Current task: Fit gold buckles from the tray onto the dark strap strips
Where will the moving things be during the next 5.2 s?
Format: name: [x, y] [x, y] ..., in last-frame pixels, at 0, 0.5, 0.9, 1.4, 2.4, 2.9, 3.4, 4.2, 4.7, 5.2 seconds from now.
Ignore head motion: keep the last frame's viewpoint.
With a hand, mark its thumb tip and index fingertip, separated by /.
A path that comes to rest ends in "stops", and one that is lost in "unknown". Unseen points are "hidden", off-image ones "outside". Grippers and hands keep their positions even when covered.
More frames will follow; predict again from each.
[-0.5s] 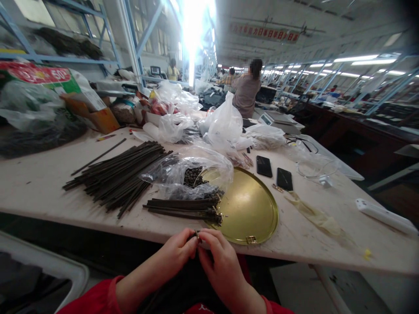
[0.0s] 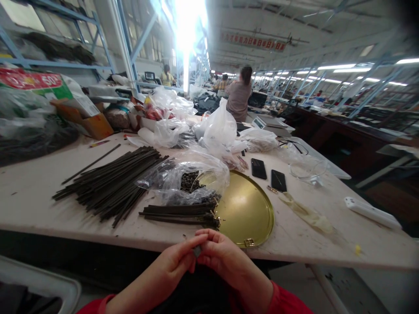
dark strap strip: [197, 251] [179, 219] [184, 211] [189, 200] [198, 230] [190, 229] [188, 236] [196, 245] [200, 259] [200, 265]
small dark keeper loop: hidden hidden hidden [193, 195] [199, 228] hidden hidden hidden hidden hidden
left hand: [197, 252]/[206, 239] [186, 218]/[189, 222] [186, 208]/[184, 215] [189, 200]/[188, 204] [197, 232]/[197, 237] [193, 230]/[197, 220] [192, 231]/[190, 226] [196, 254]/[194, 250] [203, 261]/[198, 260] [199, 270]/[199, 270]
right hand: [199, 247]/[198, 237] [182, 213]/[185, 212] [202, 184]/[199, 184] [194, 192]/[197, 192] [199, 228]/[202, 230] [199, 224]/[196, 227] [193, 231]/[193, 225] [199, 239]/[201, 244] [204, 256]/[205, 256] [206, 267]/[201, 261]

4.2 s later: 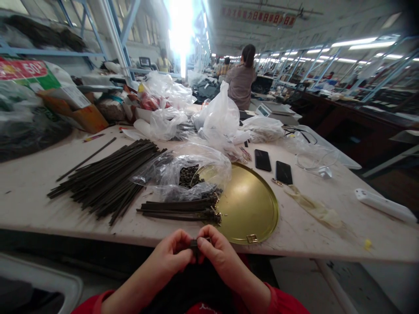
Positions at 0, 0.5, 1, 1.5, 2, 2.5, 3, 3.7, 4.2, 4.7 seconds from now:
dark strap strip: [194, 246] [198, 262] [199, 267] [197, 257] [195, 255] [201, 269] [199, 274] [196, 263] [190, 252] [180, 296]
gold buckle: hidden hidden hidden hidden hidden hidden hidden [211, 264] [197, 252] [203, 274]
left hand: [194, 256]/[192, 251] [201, 266]/[195, 263] [197, 273]/[198, 272] [192, 261]/[194, 261] [194, 262]/[191, 262] [200, 277]/[199, 289] [195, 278]/[196, 288] [192, 265]/[183, 272] [192, 254]/[194, 260] [197, 273]/[196, 294]
right hand: [197, 240]/[200, 245] [203, 258]/[203, 258] [206, 269]/[200, 262] [207, 250]/[196, 255] [203, 255]/[193, 250] [207, 263]/[200, 253] [207, 277]/[199, 263] [193, 274]/[191, 265] [202, 255]/[203, 251] [211, 274]/[210, 274]

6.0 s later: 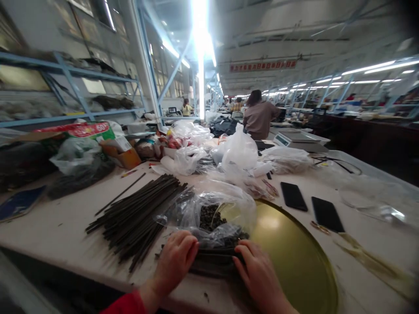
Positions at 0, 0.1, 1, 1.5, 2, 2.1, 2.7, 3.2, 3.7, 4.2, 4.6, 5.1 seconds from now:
dark strap strip: [213, 254] [198, 251] hidden hidden hidden hidden hidden hidden hidden hidden hidden hidden
dark strap strip: hidden hidden [211, 270] [190, 278] [186, 263] [186, 264] [209, 274] outside [233, 302] [236, 299] [215, 297] [211, 307]
gold buckle: outside outside outside outside outside outside outside outside outside [267, 310] [231, 303] [222, 301]
small dark keeper loop: hidden hidden hidden hidden [214, 217] [214, 215] [231, 257] hidden hidden hidden hidden hidden
left hand: [192, 239]/[192, 242] [169, 218]/[172, 219] [199, 293]/[202, 293] [201, 268]/[205, 268] [195, 251]/[200, 252] [195, 249]/[199, 253] [214, 279]/[214, 293] [226, 312]/[228, 286] [230, 306]/outside [247, 306]/outside [227, 303]/outside [221, 310]/outside
right hand: [237, 256]/[234, 253] [236, 256]/[234, 251] [235, 255]/[236, 260] [223, 217]/[218, 218] [217, 219]/[215, 217] [215, 218]/[213, 214] [235, 257]/[239, 262] outside outside [247, 303]/[247, 302] outside/[237, 300] [226, 312]/[227, 301]

